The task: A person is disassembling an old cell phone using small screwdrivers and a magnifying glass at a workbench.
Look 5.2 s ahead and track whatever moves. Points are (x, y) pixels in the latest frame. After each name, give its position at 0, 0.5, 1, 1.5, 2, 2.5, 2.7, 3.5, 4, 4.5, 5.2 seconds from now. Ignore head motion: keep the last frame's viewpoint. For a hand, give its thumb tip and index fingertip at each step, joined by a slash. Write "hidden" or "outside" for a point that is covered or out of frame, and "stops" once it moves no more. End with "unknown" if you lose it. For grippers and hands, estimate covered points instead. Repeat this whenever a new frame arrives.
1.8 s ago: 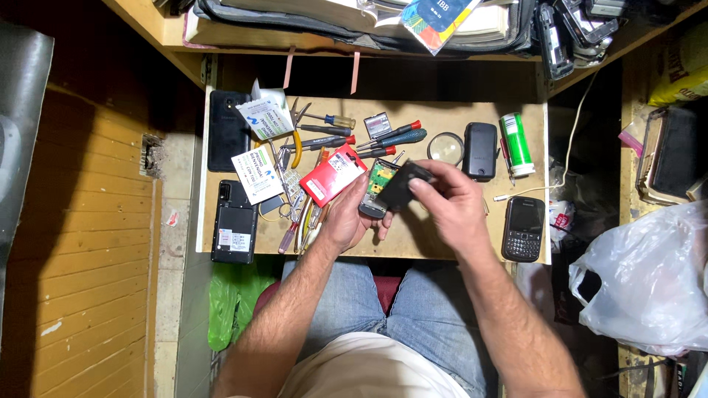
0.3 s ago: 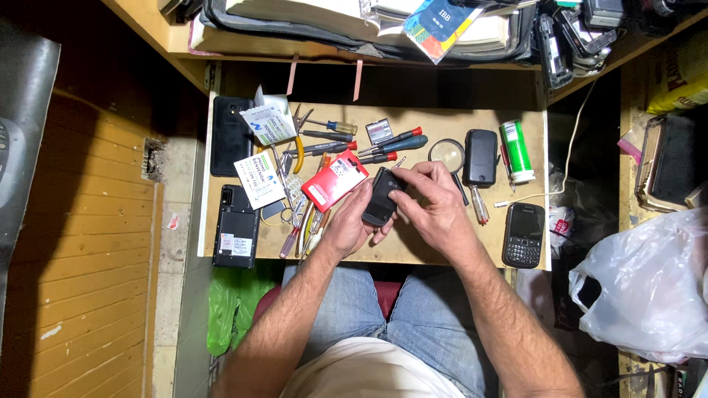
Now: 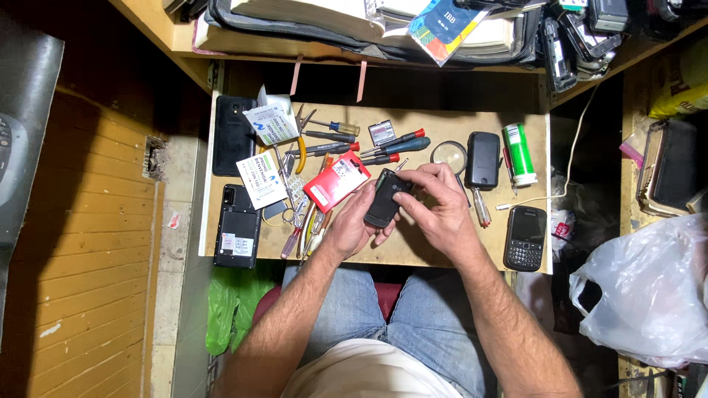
black phone cover panel: (386, 197) (398, 220) (390, 208) (384, 195) (384, 194) (384, 195) (382, 194) (383, 194) (384, 193) (386, 195) (388, 198)
left hand: (370, 185)/(395, 187) (369, 184)/(394, 180) (371, 187)/(397, 185) (369, 184)/(395, 184) (371, 185)/(394, 185) (370, 183)/(394, 185) (368, 180)/(393, 184) (368, 181)/(394, 182) (387, 201)/(396, 181) stops
right hand: (398, 196)/(400, 174) (412, 217)/(416, 209) (411, 203)/(414, 194) (396, 188)/(397, 170) (395, 187)/(398, 170) (396, 182)/(402, 173) (395, 178)/(402, 171) (392, 178)/(398, 168) (393, 179)/(394, 173) (391, 182)/(392, 175) (410, 194)/(414, 174)

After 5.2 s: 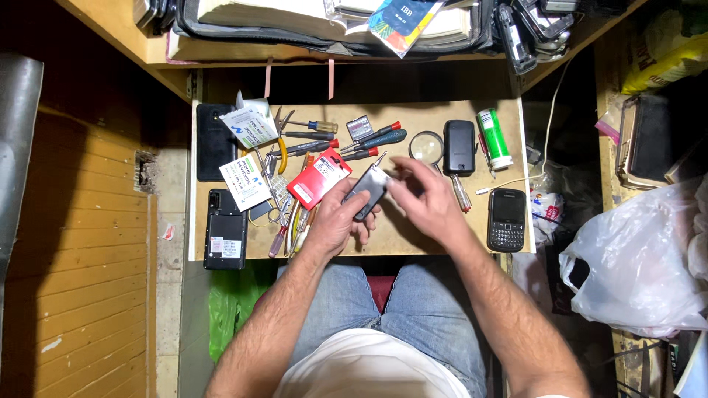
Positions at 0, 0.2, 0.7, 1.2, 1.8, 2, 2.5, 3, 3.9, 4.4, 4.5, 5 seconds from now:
small black cell phone: (366, 195) (366, 205) (383, 225) (391, 202) (382, 208) (385, 220) (387, 210) (396, 254) (384, 197) (387, 207) (389, 212) (406, 230)
black phone cover panel: (368, 190) (366, 201) (382, 224) (391, 201) hidden hidden hidden hidden hidden hidden hidden hidden
yellow rubber band: hidden hidden hidden hidden hidden hidden hidden hidden hidden hidden (413, 214) (429, 229)
left hand: (369, 191)/(370, 188) (372, 201)/(373, 200) (380, 212)/(385, 207) (360, 199)/(374, 190) (357, 191)/(375, 193) (378, 217)/(386, 221) (383, 219)/(388, 208) (384, 253)/(398, 252) (384, 207)/(385, 189) (389, 216)/(393, 198) (391, 220)/(395, 203) (402, 236)/(408, 222)
right hand: (389, 185)/(392, 165) (393, 203)/(378, 191) (397, 227)/(389, 214) (397, 212)/(396, 201) (403, 208)/(397, 195) (406, 224)/(391, 212) (428, 211)/(423, 181) (402, 265)/(390, 241) (432, 207)/(431, 197) (414, 212)/(423, 213) (419, 211)/(422, 211) (421, 212)/(418, 212)

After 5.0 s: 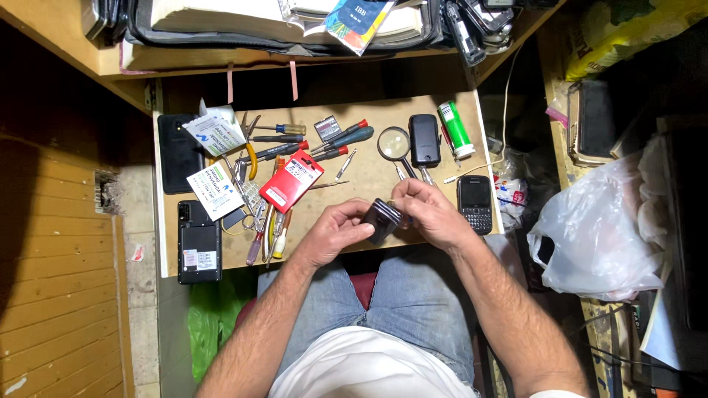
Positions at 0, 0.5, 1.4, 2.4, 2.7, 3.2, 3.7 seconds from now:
small black cell phone: (381, 221) (358, 208) (365, 215) (379, 242) (373, 229) (363, 207) (377, 200)
yellow rubber band: (403, 219) (391, 217) (364, 228) (379, 240) (373, 227) (363, 206) (377, 198)
left hand: (377, 227)/(382, 213) (357, 218)/(360, 202) (362, 225)/(363, 213) (371, 253)/(384, 234) (374, 253)/(386, 235) (364, 218)/(361, 193) (362, 202)/(368, 199)
right hand: (393, 203)/(391, 204) (403, 220)/(409, 236) (377, 254)/(372, 250) (395, 223)/(397, 232) (383, 226)/(377, 232) (384, 265)/(384, 260) (374, 235)/(393, 196)

